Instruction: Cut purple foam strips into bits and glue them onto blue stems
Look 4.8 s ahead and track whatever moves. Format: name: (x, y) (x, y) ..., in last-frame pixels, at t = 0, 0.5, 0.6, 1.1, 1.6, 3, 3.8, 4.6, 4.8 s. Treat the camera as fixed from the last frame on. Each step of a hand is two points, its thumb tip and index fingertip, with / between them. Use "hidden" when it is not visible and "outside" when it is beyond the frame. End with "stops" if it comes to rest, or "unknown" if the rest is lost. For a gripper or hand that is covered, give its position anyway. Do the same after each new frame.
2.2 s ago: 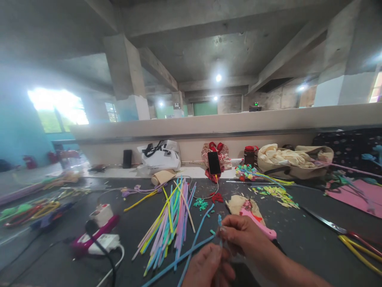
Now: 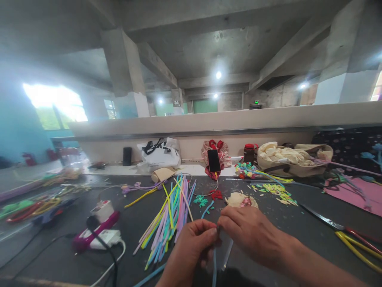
blue pipe cleaner stem: (215, 261) (216, 260) (219, 259) (221, 252) (221, 258) (215, 248) (219, 250) (219, 236) (220, 236)
left hand: (219, 229)/(217, 235) (222, 232)/(218, 242) (224, 232)/(220, 245) (225, 226)/(221, 233) (228, 229)/(222, 235) (217, 218)/(216, 224) (221, 212)/(220, 216) (225, 236)/(224, 241) (225, 236)/(223, 243)
right hand: (225, 230)/(223, 233) (227, 229)/(223, 234) (226, 227)/(224, 234) (229, 220)/(222, 217) (226, 225)/(224, 231) (233, 220)/(230, 223) (221, 229)/(223, 232) (232, 231)/(225, 232) (229, 234)/(223, 236)

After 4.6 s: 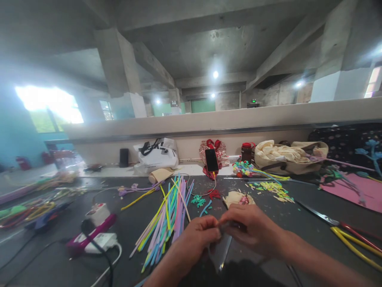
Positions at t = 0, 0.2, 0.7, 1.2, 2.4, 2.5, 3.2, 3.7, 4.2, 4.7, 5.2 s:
blue pipe cleaner stem: (215, 235) (216, 235) (214, 232) (214, 230) (205, 253) (205, 254) (207, 255) (208, 258) (212, 252) (213, 253) (216, 254)
left hand: (221, 235)/(220, 240) (221, 235)/(219, 243) (220, 222)/(219, 234) (218, 221)/(217, 233) (214, 224)/(213, 232) (215, 226)/(214, 234) (216, 224)/(214, 238) (220, 231)/(216, 245) (212, 223)/(216, 229) (215, 226)/(213, 236) (213, 222)/(210, 228)
right hand: (228, 229)/(221, 231) (224, 233)/(219, 235) (222, 221)/(221, 227) (221, 216)/(217, 222) (216, 227)/(211, 224) (217, 228)/(213, 227) (216, 223)/(214, 229) (216, 221)/(216, 226) (215, 223)/(214, 227) (215, 227)/(210, 230) (211, 229)/(211, 227)

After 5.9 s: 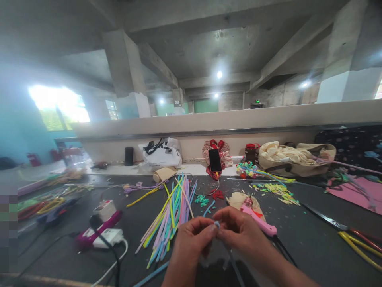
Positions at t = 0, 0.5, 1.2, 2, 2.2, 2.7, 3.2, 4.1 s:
blue pipe cleaner stem: (230, 255) (229, 257) (231, 266) (228, 258) (231, 258) (228, 264) (220, 254) (213, 253)
left hand: (217, 225)/(216, 230) (222, 231)/(219, 238) (220, 233)/(217, 241) (212, 220)/(210, 224) (207, 217)/(213, 220) (214, 229)/(213, 234) (202, 219)/(203, 222) (217, 225)/(215, 233)
right hand: (215, 233)/(214, 224) (219, 227)/(220, 231) (218, 236)/(217, 236) (215, 231)/(219, 236) (215, 233)/(220, 239) (213, 244)/(218, 252) (230, 236)/(231, 246) (216, 222)/(212, 222)

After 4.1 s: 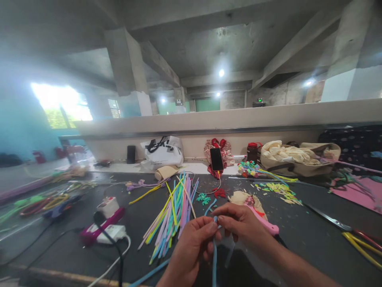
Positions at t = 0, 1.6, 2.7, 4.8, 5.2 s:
blue pipe cleaner stem: (215, 251) (193, 250) (188, 242) (202, 214) (207, 218)
blue pipe cleaner stem: (162, 265) (162, 265) (189, 239) (199, 213) (204, 219)
blue pipe cleaner stem: (208, 210) (208, 210) (184, 240) (208, 204) (215, 211)
left hand: (218, 223)/(217, 231) (204, 218)/(203, 223) (203, 207)/(204, 208) (210, 202)/(212, 201) (218, 204)/(222, 205)
right hand: (217, 220)/(213, 220) (220, 211)/(219, 215) (214, 198)/(211, 199) unknown

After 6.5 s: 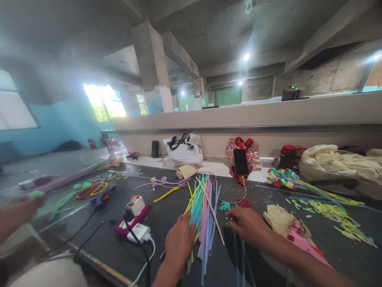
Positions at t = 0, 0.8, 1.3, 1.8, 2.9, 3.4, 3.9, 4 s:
blue pipe cleaner stem: (236, 255) (230, 258) (235, 248) (230, 247) stops
blue pipe cleaner stem: (243, 255) (233, 266) (239, 260) (237, 258) stops
blue pipe cleaner stem: (246, 254) (234, 262) (236, 247) (228, 240) stops
mint green pipe cleaner: hidden hidden hidden hidden (212, 200) (204, 219) (201, 225) (204, 223)
left hand: (191, 226)/(191, 219) (208, 233)/(207, 222) (199, 224)/(200, 218) (181, 222)/(186, 218) (183, 220)/(185, 218) (181, 216)/(183, 220) stops
right hand: (235, 223)/(231, 221) (227, 227)/(221, 222) (224, 214)/(221, 213) (207, 211)/(206, 214) (201, 194)/(204, 199) (194, 210)/(194, 213) (190, 210)/(192, 209) (193, 209)/(194, 208)

